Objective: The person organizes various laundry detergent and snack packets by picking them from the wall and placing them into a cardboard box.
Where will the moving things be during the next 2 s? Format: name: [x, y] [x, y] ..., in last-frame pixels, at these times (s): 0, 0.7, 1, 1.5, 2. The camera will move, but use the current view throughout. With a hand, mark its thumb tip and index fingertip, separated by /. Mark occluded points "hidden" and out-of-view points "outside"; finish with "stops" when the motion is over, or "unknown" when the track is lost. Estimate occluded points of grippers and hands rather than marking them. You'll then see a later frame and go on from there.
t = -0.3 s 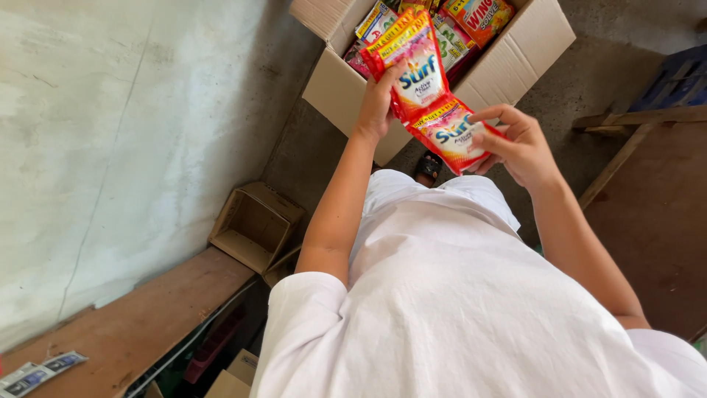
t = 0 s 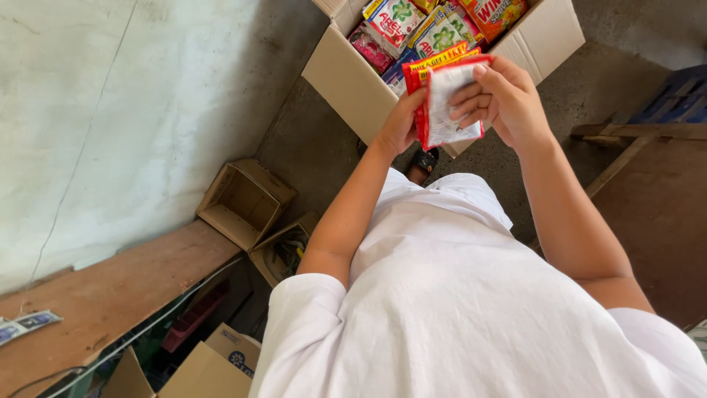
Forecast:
red Surf detergent sachet strip: [449, 102] [450, 108] [437, 88] [401, 47] [385, 55]
left hand: [430, 87]/[444, 80] [428, 85]/[452, 91] [438, 76]/[439, 74] [391, 35]/[398, 40] [371, 47]/[367, 49]
right hand: [483, 69]/[467, 66] [449, 103]/[448, 95] [435, 93]/[441, 72] [444, 114]/[445, 114] [443, 129]/[441, 135]

